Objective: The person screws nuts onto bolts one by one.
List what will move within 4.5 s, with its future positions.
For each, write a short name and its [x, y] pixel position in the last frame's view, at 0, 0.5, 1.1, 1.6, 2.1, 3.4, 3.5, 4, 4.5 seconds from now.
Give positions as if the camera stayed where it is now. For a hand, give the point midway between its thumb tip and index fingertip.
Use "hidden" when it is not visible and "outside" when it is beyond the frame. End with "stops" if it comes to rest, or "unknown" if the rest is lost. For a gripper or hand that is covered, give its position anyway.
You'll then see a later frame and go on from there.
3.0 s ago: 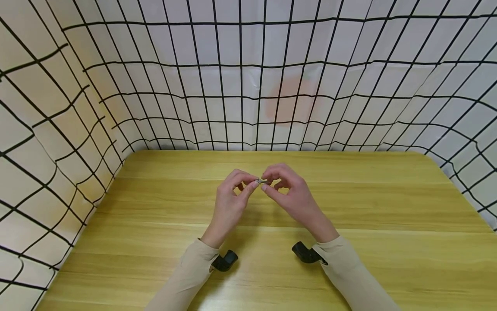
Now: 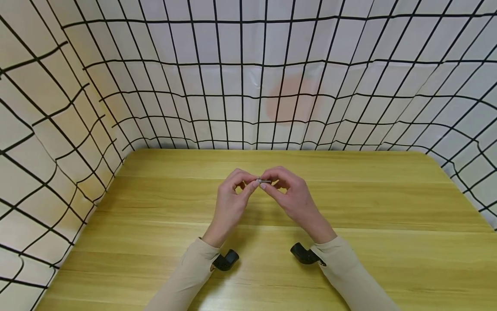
small metal bolt with nut: [263, 181] [262, 181] [261, 179] [260, 180] [262, 186] [259, 191] stops
left hand: [269, 181] [268, 182] [267, 179] [266, 180] [269, 185] [265, 190] stops
right hand: [271, 182] [270, 182] [273, 181] [272, 181] [274, 185] [271, 190] stops

